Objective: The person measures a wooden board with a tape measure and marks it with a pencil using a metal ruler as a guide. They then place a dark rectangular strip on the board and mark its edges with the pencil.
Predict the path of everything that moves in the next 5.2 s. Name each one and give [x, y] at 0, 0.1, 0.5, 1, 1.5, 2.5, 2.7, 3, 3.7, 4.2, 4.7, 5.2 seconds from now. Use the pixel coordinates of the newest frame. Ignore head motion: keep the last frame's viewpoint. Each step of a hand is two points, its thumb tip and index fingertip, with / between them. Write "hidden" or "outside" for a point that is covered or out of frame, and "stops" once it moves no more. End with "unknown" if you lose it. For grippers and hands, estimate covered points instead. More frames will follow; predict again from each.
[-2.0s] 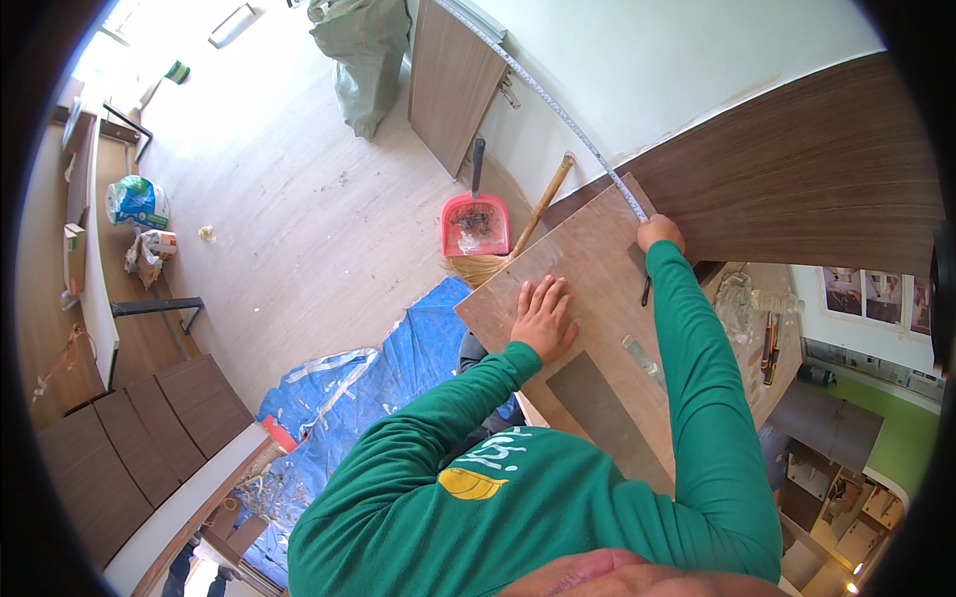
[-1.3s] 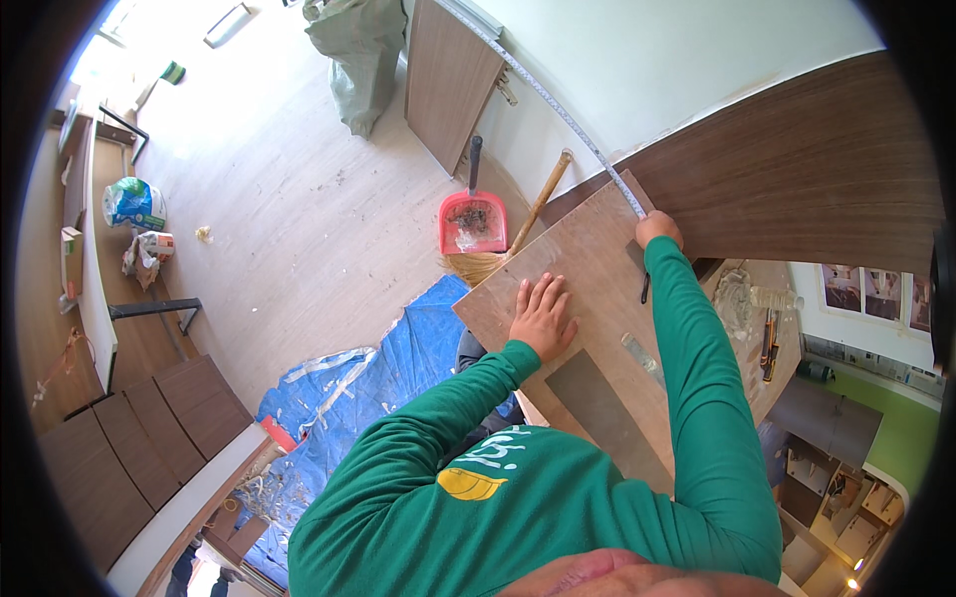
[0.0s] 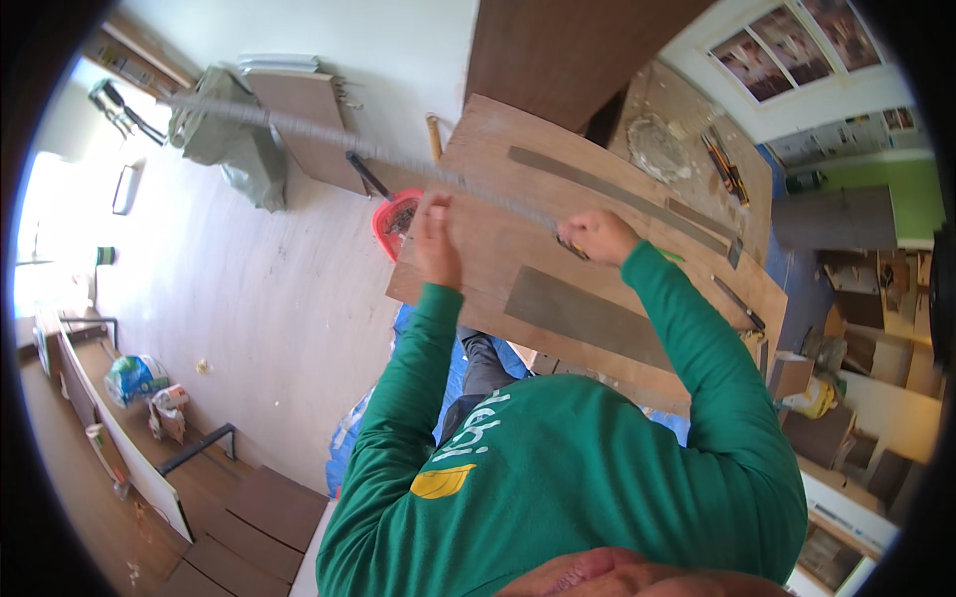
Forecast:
orange and black tape measure: [456, 181] [470, 232] [620, 279] [670, 255] [659, 245] [655, 215] stops
left hand: [437, 211]/[439, 197] [388, 202]/[405, 183] [412, 177]/[412, 168] [473, 169]/[446, 149] [479, 153]/[473, 151] [474, 148]/[453, 150] stops
right hand: [560, 231]/[572, 243] [598, 277]/[608, 285] [720, 342]/[720, 347] [765, 323]/[768, 327] [768, 327]/[771, 334] [753, 276]/[757, 280] [749, 271]/[752, 275] stops

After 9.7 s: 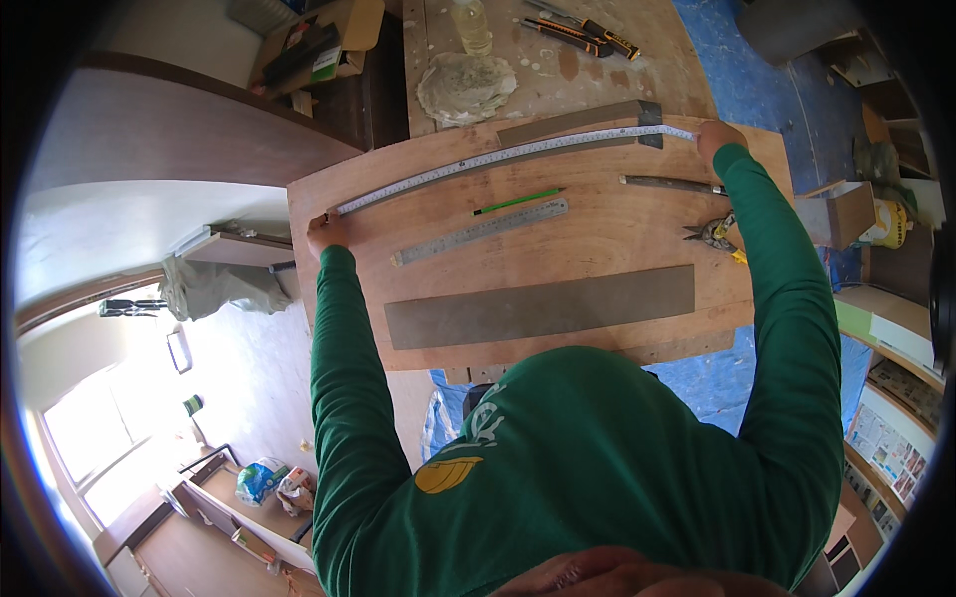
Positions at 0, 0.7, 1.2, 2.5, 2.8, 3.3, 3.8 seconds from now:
orange and black tape measure: [512, 152] [514, 152] [517, 152] [590, 338] [593, 337] [693, 179] [681, 115]
left hand: [334, 209]/[326, 217] [335, 208]/[326, 217] [340, 205]/[331, 214] [557, 332]/[551, 324] [561, 334]/[557, 326] [508, 320]/[508, 324] [418, 386]/[421, 400]
right hand: [700, 137]/[705, 139] [699, 138]/[705, 139] [704, 138]/[710, 141] [578, 360]/[577, 321] [578, 359]/[577, 319] [670, 184]/[678, 152] [671, 118]/[668, 92]

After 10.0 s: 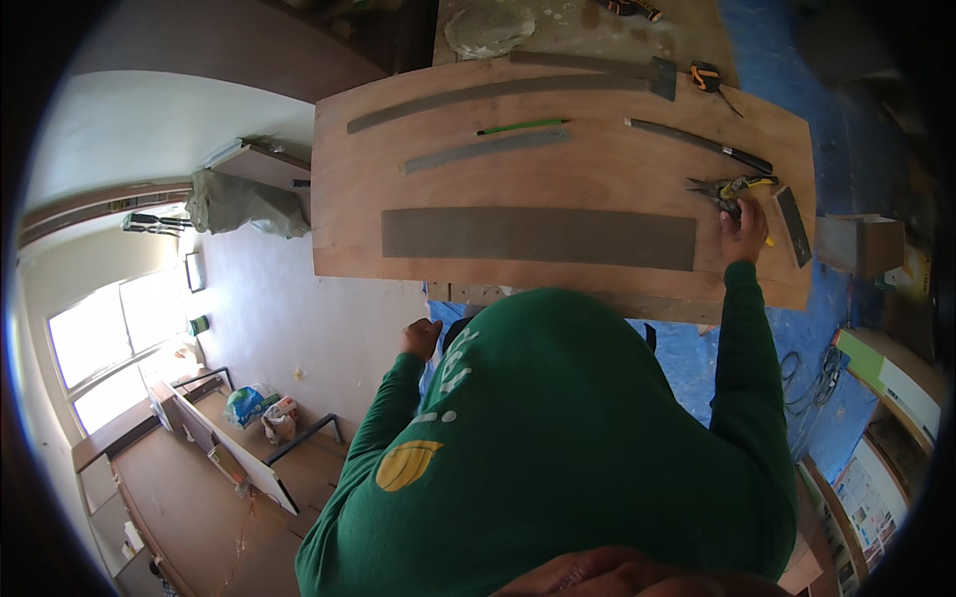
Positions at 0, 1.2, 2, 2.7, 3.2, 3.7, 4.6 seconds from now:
metal ruler: [485, 148] [493, 150] [451, 250] [469, 252] [470, 253] [458, 260] [455, 256]
green pencil: [523, 125] [519, 131] [520, 132] [541, 250] [531, 261] [522, 268] [525, 273]
left hand: [440, 323]/[433, 330] [459, 168]/[463, 156] [409, 263]/[414, 253] [438, 266]/[442, 247] [432, 264]/[430, 243] [417, 272]/[407, 249] [402, 262]/[379, 248]
right hand: [726, 214]/[742, 195] [547, 119]/[546, 119] [554, 147]/[549, 142] [555, 264]/[552, 245] [545, 266]/[546, 251] [536, 268]/[539, 257] [538, 272]/[537, 257]

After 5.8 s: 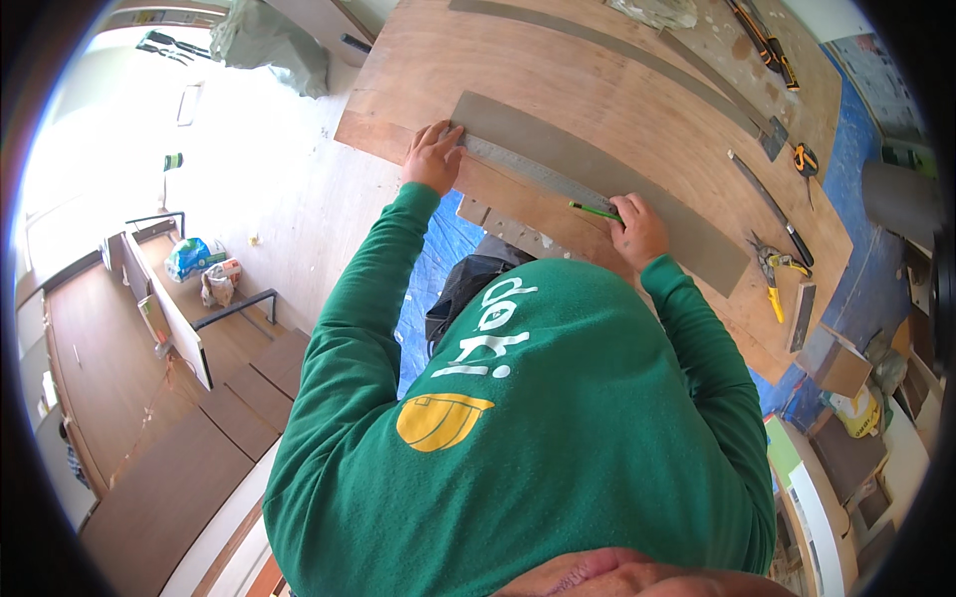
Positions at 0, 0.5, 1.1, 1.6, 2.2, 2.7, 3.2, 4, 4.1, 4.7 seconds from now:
metal ruler: [535, 172] [548, 156] [547, 155] [542, 152] [540, 151] [539, 150] [539, 150] [555, 158] [555, 159] [543, 153]
green pencil: [596, 210] [610, 195] stops
left hand: [459, 151]/[460, 128] [470, 133]/[473, 114] [470, 132]/[471, 113] [449, 121]/[462, 109] [445, 121]/[461, 107] [444, 119]/[459, 106] [442, 121]/[459, 106] [484, 138]/[495, 121] [484, 139]/[495, 122] [550, 194]/[549, 154]
right hand: [610, 219]/[613, 203] [622, 205]/[627, 192] stops

